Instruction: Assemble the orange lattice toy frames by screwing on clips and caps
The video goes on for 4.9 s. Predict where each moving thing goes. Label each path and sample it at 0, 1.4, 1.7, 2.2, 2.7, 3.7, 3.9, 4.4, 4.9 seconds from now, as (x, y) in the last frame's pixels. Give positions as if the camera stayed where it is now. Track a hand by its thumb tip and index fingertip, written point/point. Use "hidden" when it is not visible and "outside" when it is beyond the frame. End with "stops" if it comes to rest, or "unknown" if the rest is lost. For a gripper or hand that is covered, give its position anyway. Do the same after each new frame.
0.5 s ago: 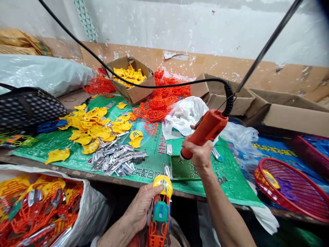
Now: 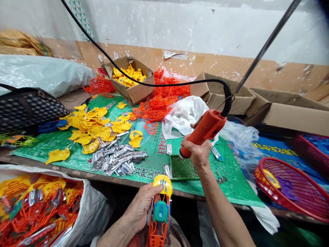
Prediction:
orange electric screwdriver: (204, 132) (213, 151) (202, 152) (199, 155) (195, 153) (219, 136) (214, 132) (205, 132) (204, 133)
orange lattice toy with yellow cap: (160, 211) (159, 226) (159, 226) (160, 226) (160, 226) (158, 221) (158, 219) (159, 215) (160, 216)
left hand: (164, 185)/(166, 190) (163, 196)/(166, 198) (164, 195)/(166, 198) (164, 196)/(166, 198) (164, 195)/(167, 197) (161, 191)/(164, 195) (161, 192)/(163, 196) (162, 189)/(163, 195) (162, 193)/(165, 196)
right hand: (182, 141)/(185, 140) (175, 171)/(179, 164) (168, 172)/(170, 159) (164, 178)/(168, 173) (163, 175)/(167, 174) (183, 150)/(186, 149) (188, 142)/(191, 141) (184, 141)/(186, 141) (182, 141)/(186, 141)

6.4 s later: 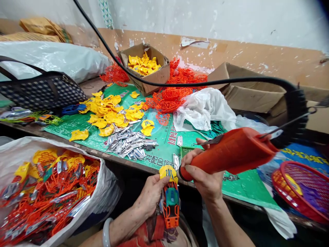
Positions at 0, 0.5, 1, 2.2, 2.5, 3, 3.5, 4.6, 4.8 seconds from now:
orange electric screwdriver: (229, 153) (223, 155) (250, 124) (227, 126) (227, 125) (226, 125) (227, 125) (241, 122) (253, 129)
left hand: (173, 176)/(173, 183) (172, 177)/(172, 182) (178, 185)/(182, 187) (172, 175)/(172, 184) (172, 176)/(172, 185) (172, 176)/(173, 185) (172, 176)/(173, 185) (173, 179)/(173, 185) (173, 179)/(173, 184)
right hand: (185, 165)/(190, 163) (183, 167)/(189, 158) (209, 134)/(212, 136) (201, 133)/(204, 133) (201, 132)/(203, 132) (200, 132)/(202, 133) (200, 133)/(202, 133) (207, 130)/(212, 130) (205, 145)/(213, 128)

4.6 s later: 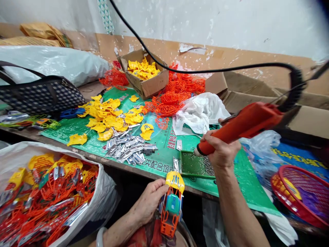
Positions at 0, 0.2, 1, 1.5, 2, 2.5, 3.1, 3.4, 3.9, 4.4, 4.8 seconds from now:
orange electric screwdriver: (239, 128) hidden (211, 149) (203, 152) hidden (69, 120) (110, 117) (186, 112) (240, 115) (265, 98) (224, 96)
orange lattice toy with yellow cap: (172, 204) (172, 204) (172, 204) (172, 206) (169, 205) (96, 178) hidden hidden hidden hidden hidden
orange lattice frame: hidden hidden hidden hidden hidden hidden hidden hidden hidden (162, 126) (162, 149)
left hand: (173, 185)/(173, 190) (173, 185)/(173, 190) (173, 185)/(173, 189) (173, 186)/(176, 189) (174, 189)/(175, 187) (82, 169)/(90, 162) (92, 176)/(93, 174) (88, 174)/(87, 179) (167, 126)/(166, 121) (166, 122)/(167, 121) (148, 136)/(161, 140)
right hand: (206, 135)/(211, 135) (205, 151)/(212, 134) (180, 164)/(184, 161) (173, 168)/(177, 166) (189, 172)/(194, 157) (69, 149)/(83, 142) (97, 133)/(103, 133) (168, 129)/(173, 128) (203, 125)/(211, 124) (225, 128)/(222, 125) (202, 137)/(203, 134)

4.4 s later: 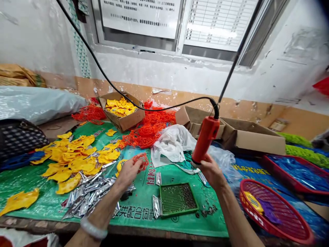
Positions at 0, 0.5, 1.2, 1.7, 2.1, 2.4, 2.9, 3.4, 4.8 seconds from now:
orange electric screwdriver: (205, 139) (182, 138) stops
orange lattice frame: (141, 162) (142, 189) (141, 200) (144, 207) (140, 210) (132, 212) (136, 209) (137, 212) (141, 213)
teal and metal clip: hidden hidden (189, 161) (211, 181) (149, 205) (145, 205) (150, 208) (151, 205) (150, 213)
left hand: (144, 158)/(146, 156) (126, 178)/(140, 179) (131, 195)/(134, 194) (133, 197)/(140, 197) (145, 202)/(149, 198) (140, 202)/(143, 197) (140, 200)/(141, 199) (138, 202)/(142, 200) (142, 203)/(151, 201)
right hand: (195, 157)/(193, 154) (182, 166)/(183, 162) (184, 166)/(186, 168) (212, 176)/(216, 181) (153, 193)/(152, 193) (148, 211)/(139, 195) (152, 213)/(147, 194) (154, 212)/(147, 203) (152, 221)/(147, 206)

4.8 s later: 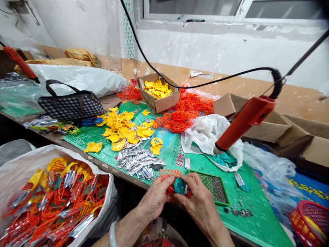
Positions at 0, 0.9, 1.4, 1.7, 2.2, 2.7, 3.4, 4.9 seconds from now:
orange electric screwdriver: (245, 123) (245, 123) (245, 123) (245, 123) (264, 123) (235, 140) (234, 147) (233, 150)
orange lattice frame: (173, 183) (169, 181) (172, 181) (171, 178) (183, 202) (181, 201) (185, 200) (183, 198)
teal and metal clip: (180, 186) (177, 186) (177, 184) (176, 182) (186, 203) (184, 201) (187, 200) (185, 197)
left hand: (177, 176)/(182, 177) (180, 186)/(183, 179) (180, 186)/(181, 183) (181, 186)/(180, 183) (190, 204)/(191, 201) (188, 202)/(188, 199) (191, 200)/(192, 198) (190, 199)/(191, 192)
right hand: (180, 193)/(178, 179) (178, 190)/(177, 184) (177, 191)/(177, 181) (175, 192)/(174, 180) (254, 141)/(267, 123) (211, 147)/(215, 136) (206, 151)/(210, 153) (206, 155)/(210, 154)

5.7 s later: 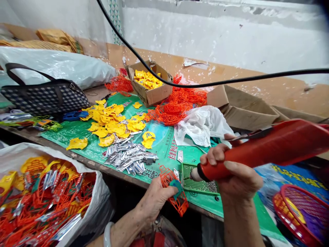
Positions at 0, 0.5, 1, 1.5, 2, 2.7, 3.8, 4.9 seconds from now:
orange electric screwdriver: (262, 149) (249, 150) (237, 146) (241, 147) (250, 152) (259, 155) (248, 158) (276, 165)
orange lattice frame: (173, 191) (163, 183) (171, 189) (173, 193) (175, 194) (172, 190) (170, 189) (166, 185)
teal and metal clip: (176, 188) (167, 182) (175, 188) (177, 191) (179, 192) (175, 187) (173, 186) (167, 182)
left hand: (179, 191)/(184, 183) (167, 184)/(155, 156) (175, 189)/(182, 183) (178, 190)/(181, 190) (180, 191)/(182, 190) (177, 188)/(175, 171) (176, 188)/(173, 172) (168, 182)/(167, 166)
right hand: (226, 162)/(232, 141) (229, 173)/(223, 141) (214, 165)/(213, 137) (215, 166)/(212, 139) (215, 172)/(216, 141) (211, 172)/(217, 145) (199, 171)/(208, 143) (214, 175)/(227, 152)

